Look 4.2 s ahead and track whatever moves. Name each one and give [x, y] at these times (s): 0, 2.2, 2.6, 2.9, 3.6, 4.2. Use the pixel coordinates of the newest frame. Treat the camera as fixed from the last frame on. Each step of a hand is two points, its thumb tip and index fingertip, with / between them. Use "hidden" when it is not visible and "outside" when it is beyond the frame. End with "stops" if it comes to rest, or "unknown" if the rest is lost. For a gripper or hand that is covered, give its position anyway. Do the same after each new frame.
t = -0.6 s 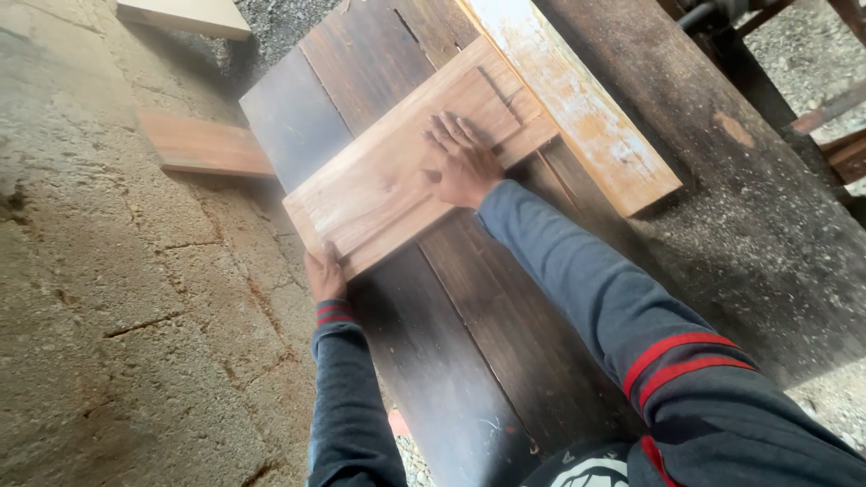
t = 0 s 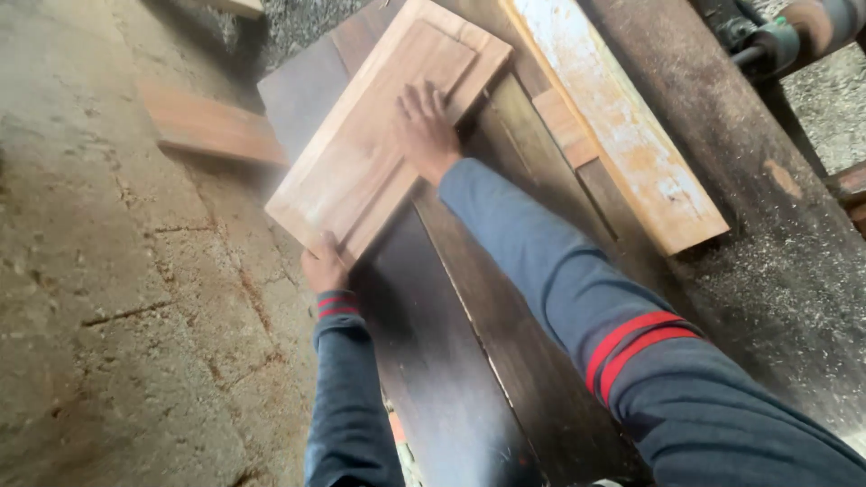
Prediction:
raised wooden door panel: [386, 135] outside outside outside outside outside
left hand: [324, 233]/[324, 249] outside outside outside outside outside
right hand: [392, 128]/[395, 98] outside outside outside outside outside

